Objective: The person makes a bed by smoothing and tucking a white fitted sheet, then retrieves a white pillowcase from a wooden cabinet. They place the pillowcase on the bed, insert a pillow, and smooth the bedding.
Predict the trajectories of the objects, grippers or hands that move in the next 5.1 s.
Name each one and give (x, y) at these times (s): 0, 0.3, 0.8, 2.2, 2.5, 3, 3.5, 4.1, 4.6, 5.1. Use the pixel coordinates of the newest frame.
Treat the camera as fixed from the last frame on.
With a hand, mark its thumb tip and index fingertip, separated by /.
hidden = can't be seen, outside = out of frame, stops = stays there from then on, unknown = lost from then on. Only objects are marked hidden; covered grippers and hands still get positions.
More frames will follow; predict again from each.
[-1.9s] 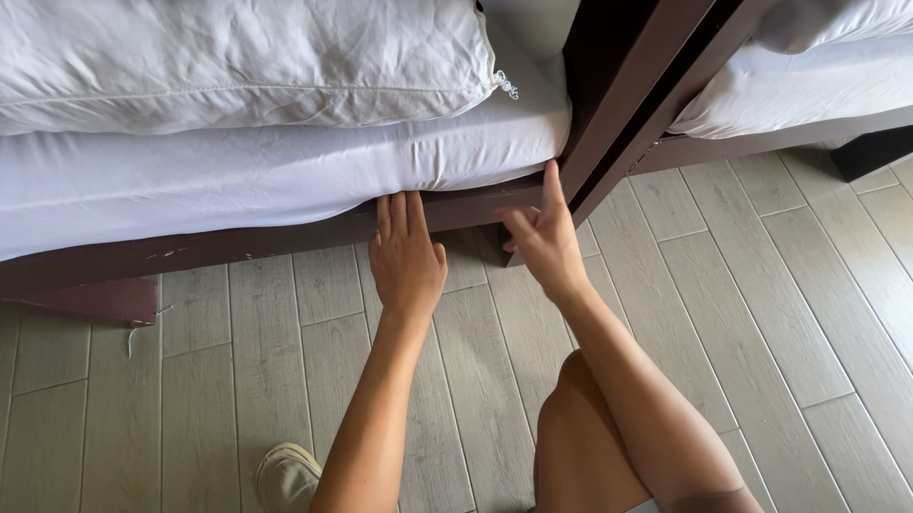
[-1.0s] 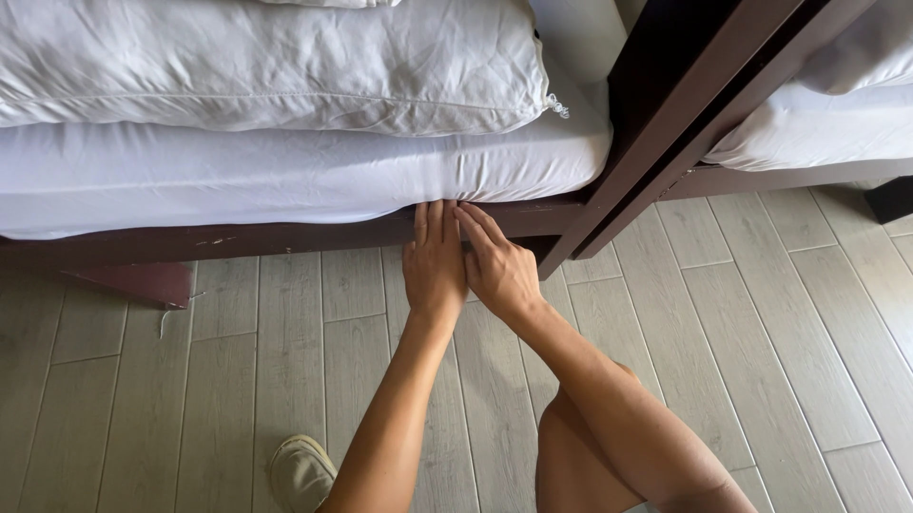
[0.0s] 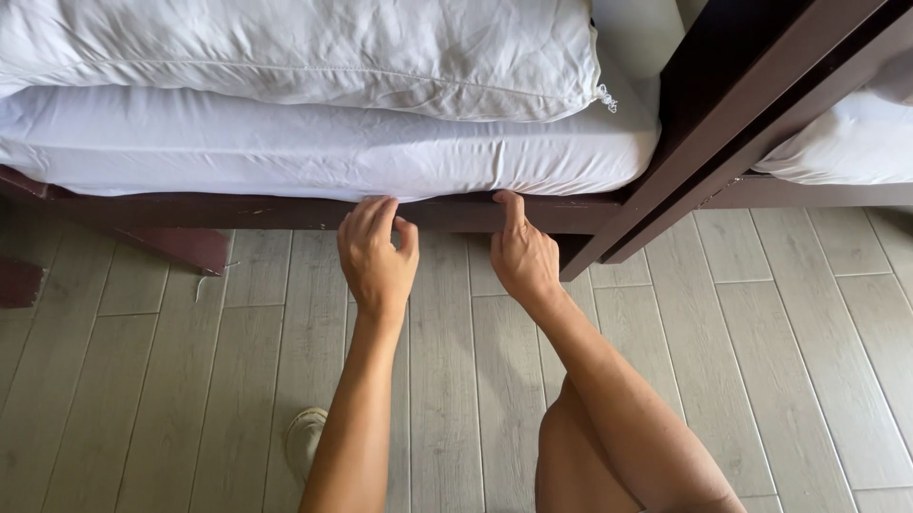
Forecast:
left hand: (395, 218)/(390, 199) (413, 205)/(394, 189) (374, 210)/(369, 196) (279, 181)/(318, 200) (280, 166)/(311, 165) (326, 166)/(323, 155) (328, 172)/(309, 175) (321, 177)/(310, 176) (323, 176)/(305, 177) (316, 183)/(305, 177)
right hand: (507, 231)/(507, 195) (505, 233)/(506, 197) (505, 234)/(503, 198) (507, 238)/(506, 202) (506, 241)/(505, 202) (489, 250)/(498, 202) (558, 226)/(579, 196) (586, 216)/(614, 192) (490, 245)/(478, 213) (473, 254)/(471, 202)

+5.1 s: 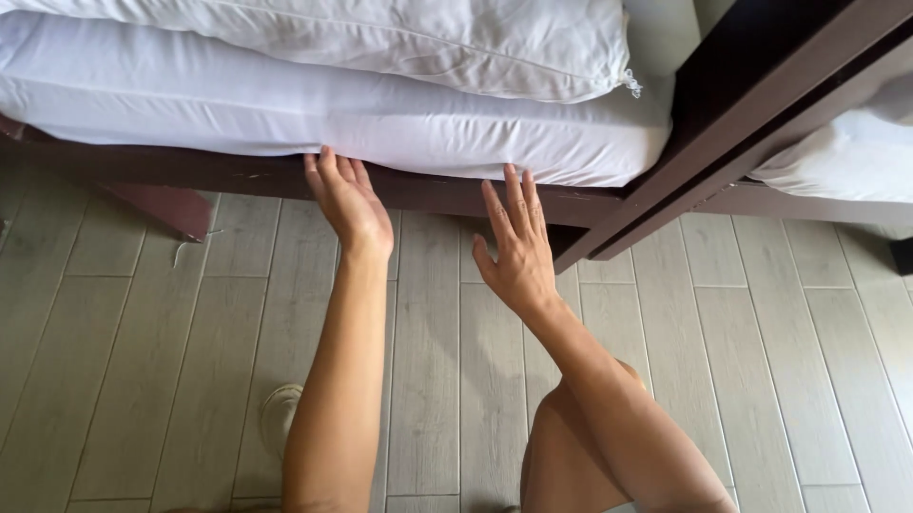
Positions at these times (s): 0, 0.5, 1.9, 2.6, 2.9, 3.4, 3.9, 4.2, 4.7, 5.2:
white fitted sheet: (335, 117) (353, 121) (358, 122) (326, 124) (338, 127) (335, 128) (801, 196) stops
left hand: (323, 151)/(308, 144) (326, 155)/(309, 150) (307, 158)/(324, 145) (290, 169)/(292, 179) (227, 162)/(239, 156) (226, 149)/(235, 156) (409, 182)/(344, 164) (593, 224)/(526, 190) (819, 302)/(884, 259) (859, 203)/outside
right hand: (479, 238)/(483, 184) (530, 190)/(564, 148) (502, 231)/(505, 192) (525, 221)/(513, 183) (524, 222)/(508, 186) (515, 220)/(503, 185) (560, 223)/(547, 201) (666, 224)/(650, 220) (882, 434)/(859, 416) outside

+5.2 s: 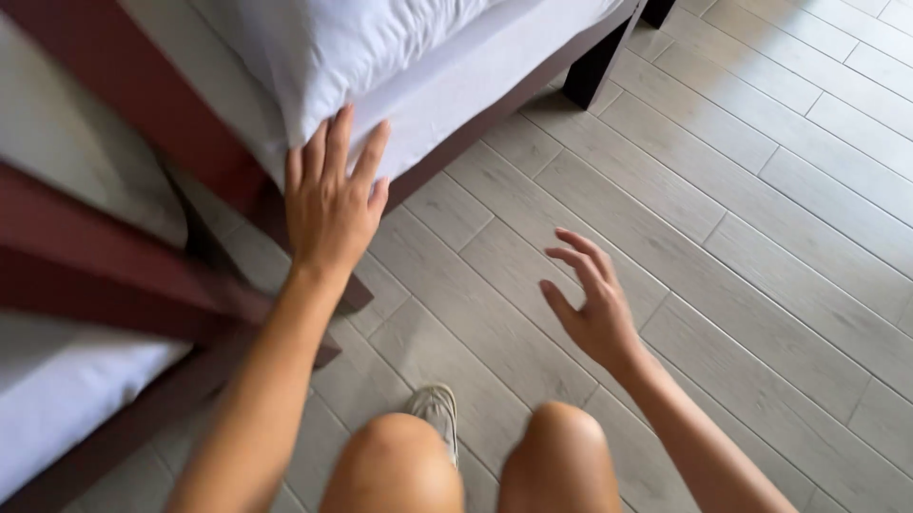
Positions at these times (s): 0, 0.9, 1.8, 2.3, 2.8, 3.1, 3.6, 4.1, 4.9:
white pillow: (349, 40) (349, 40) outside outside stops
white fitted sheet: (464, 86) (464, 86) outside outside outside outside outside outside outside
left hand: (383, 181)/(379, 122) (371, 159)/(358, 129) (412, 121)/(391, 126) (440, 125)/(397, 124) (526, 60)/(494, 11) (532, 63)/(512, 26) (530, 102)/(543, 23) (479, 117)/(529, 49) (517, 105)/(528, 41)
right hand: (542, 286)/(546, 254) (529, 57)/(529, 9) outside (544, 26)/outside (564, 25)/outside (567, 37)/(547, 10) (554, 50)/(541, 18) (540, 66)/(539, 27) (538, 66)/(538, 90)

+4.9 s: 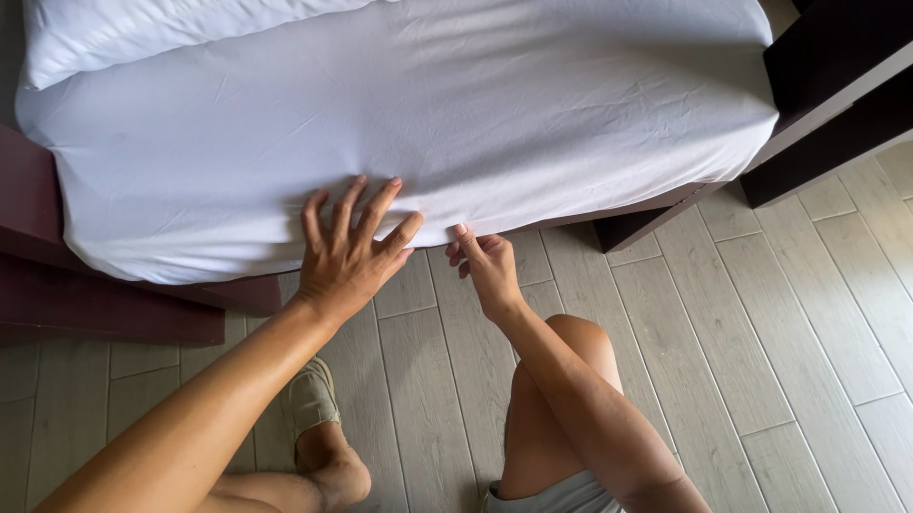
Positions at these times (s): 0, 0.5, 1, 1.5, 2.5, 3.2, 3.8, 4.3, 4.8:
white fitted sheet: (407, 128) (404, 126) (409, 124) (414, 131) (433, 150) (413, 132) stops
left hand: (408, 254)/(418, 211) (376, 233)/(433, 219) (429, 249)/(467, 227) (456, 248)/(442, 233) (443, 275)/(442, 270) (448, 272)/(459, 260) (416, 242)/(423, 232) (424, 259)/(433, 249) (425, 264)/(426, 257)
right hand: (459, 226)/(452, 247) (457, 240)/(457, 269) (461, 241)/(459, 269) (461, 242)/(461, 270) (603, 210)/(579, 237) (499, 249)/(494, 229) (515, 235)/(511, 230) (494, 264)/(514, 247) (500, 263)/(512, 245)

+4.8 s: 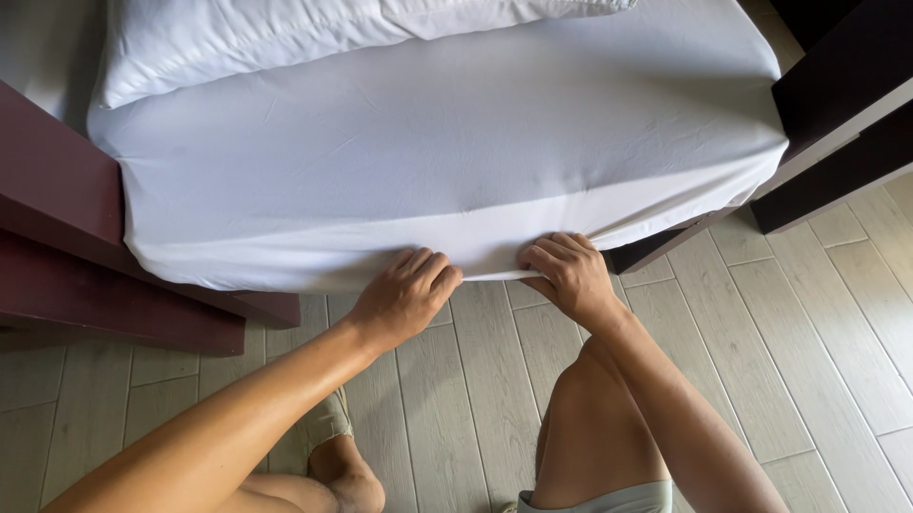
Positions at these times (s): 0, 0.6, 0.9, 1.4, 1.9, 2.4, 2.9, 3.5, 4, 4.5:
white fitted sheet: (442, 150) (444, 152) (441, 159) (439, 153) (443, 159) (461, 165) (465, 160) (465, 159) (441, 145) (438, 137)
left hand: (447, 280)/(449, 273) (438, 277)/(447, 264) (425, 278)/(448, 253) (454, 293)/(444, 233) (474, 265)/(442, 220) (471, 274)/(441, 228) (474, 280)/(449, 223) (467, 283)/(450, 227) (460, 271)/(450, 218) (445, 274)/(428, 235)
right hand: (519, 281)/(531, 264) (521, 271)/(520, 259) (524, 267)/(513, 246) (486, 271)/(510, 224) (543, 269)/(564, 230) (625, 248)/(644, 218) (701, 210)/(667, 191) (784, 187)/(724, 171) (760, 199)/(723, 182) (461, 266)/(442, 244)

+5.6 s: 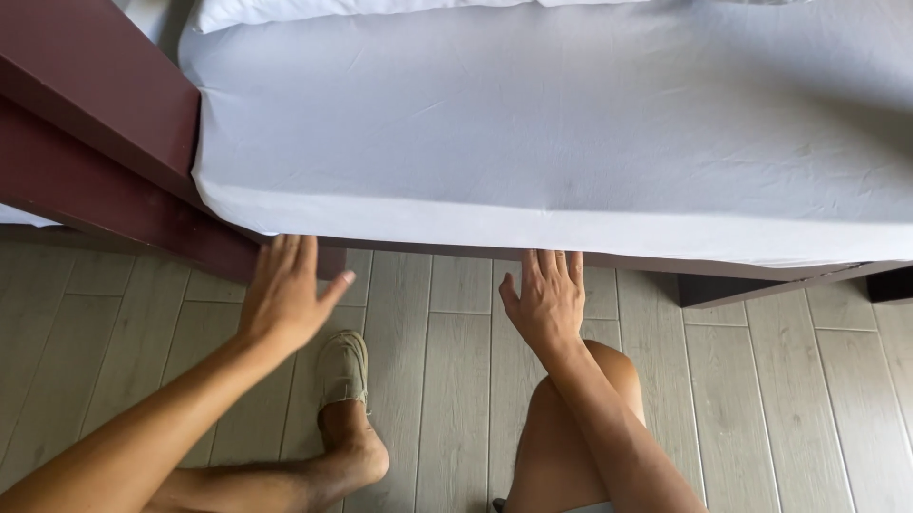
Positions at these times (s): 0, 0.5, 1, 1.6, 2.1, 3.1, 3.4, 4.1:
white pillow: (342, 9) (342, 9) (342, 9) (342, 9) (342, 9) outside (552, 35) (558, 53)
white fitted sheet: (535, 128) (529, 134) (535, 136) (570, 148) (558, 169) (525, 234) stops
left hand: (351, 272)/(306, 224) (290, 236)/(301, 241) (247, 140)/(260, 165) (249, 164)/(229, 215) (234, 175)/(225, 221) (299, 19)/outside (304, 156)/(250, 50) outside
right hand: (511, 277)/(535, 235) (509, 274)/(532, 231) (508, 276)/(530, 234) (509, 296)/(528, 251) (598, 293)/(592, 267) outside outside (714, 11)/outside

